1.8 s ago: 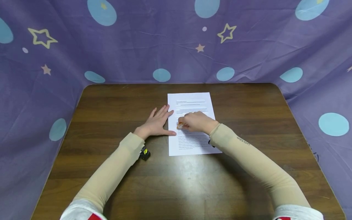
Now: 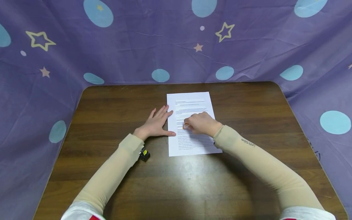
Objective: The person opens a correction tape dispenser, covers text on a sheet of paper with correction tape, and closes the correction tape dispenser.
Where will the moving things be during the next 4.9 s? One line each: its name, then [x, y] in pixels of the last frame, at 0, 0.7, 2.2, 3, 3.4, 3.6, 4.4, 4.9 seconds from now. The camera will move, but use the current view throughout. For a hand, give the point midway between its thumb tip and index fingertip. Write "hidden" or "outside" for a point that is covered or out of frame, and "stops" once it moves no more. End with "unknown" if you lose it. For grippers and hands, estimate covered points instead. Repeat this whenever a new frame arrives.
orange correction tape dispenser: [186, 126] [191, 125] [202, 125] [207, 124] [209, 124] [211, 124] [214, 123] [214, 123]
right hand: [186, 127] [192, 127] [202, 126] [207, 126] [209, 126] [210, 126] [214, 125] [214, 125]

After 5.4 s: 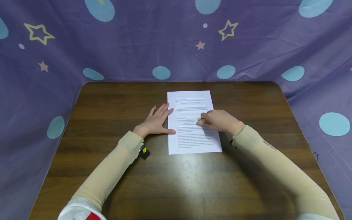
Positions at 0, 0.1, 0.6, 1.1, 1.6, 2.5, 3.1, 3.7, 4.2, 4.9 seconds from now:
orange correction tape dispenser: [201, 121] [197, 121] [181, 125] [179, 126] [180, 126] [188, 126] [192, 123] [200, 123] [200, 125] [201, 122]
right hand: [200, 124] [196, 124] [180, 127] [178, 127] [180, 127] [188, 127] [192, 125] [199, 126] [198, 128] [200, 125]

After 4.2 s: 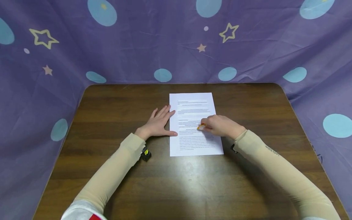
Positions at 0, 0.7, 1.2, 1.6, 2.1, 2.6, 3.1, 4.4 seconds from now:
orange correction tape dispenser: [201, 127] [202, 123] [207, 129] [206, 130] [206, 129] [206, 130] [212, 130] [196, 129]
right hand: [200, 129] [202, 127] [204, 132] [206, 132] [206, 131] [207, 131] [212, 131] [195, 131]

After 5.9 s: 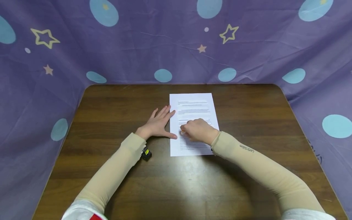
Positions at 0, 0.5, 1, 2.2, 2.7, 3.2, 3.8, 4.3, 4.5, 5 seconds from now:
orange correction tape dispenser: [183, 132] [185, 132] [182, 131] [193, 131] [197, 131] [199, 131] [204, 130] [195, 131] [189, 132] [189, 132]
right hand: [182, 133] [184, 133] [181, 133] [193, 133] [198, 133] [199, 133] [201, 132] [193, 134] [188, 135] [189, 135]

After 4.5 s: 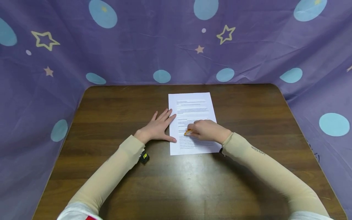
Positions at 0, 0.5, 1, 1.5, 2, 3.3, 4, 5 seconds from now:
orange correction tape dispenser: [188, 132] [188, 132] [194, 134] [192, 136] [192, 136] [205, 134] [212, 134] [216, 133]
right hand: [187, 135] [187, 134] [192, 137] [192, 137] [192, 137] [205, 136] [213, 136] [214, 136]

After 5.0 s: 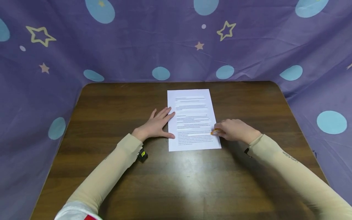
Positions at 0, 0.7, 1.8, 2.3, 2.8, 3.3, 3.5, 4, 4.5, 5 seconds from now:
orange correction tape dispenser: [215, 131] [188, 134] [181, 135] [184, 135] [187, 136] [191, 136] [192, 136] [195, 137] [198, 137] [201, 137]
right hand: [213, 134] [186, 136] [181, 136] [184, 137] [188, 137] [192, 136] [193, 136] [196, 137] [199, 138] [201, 138]

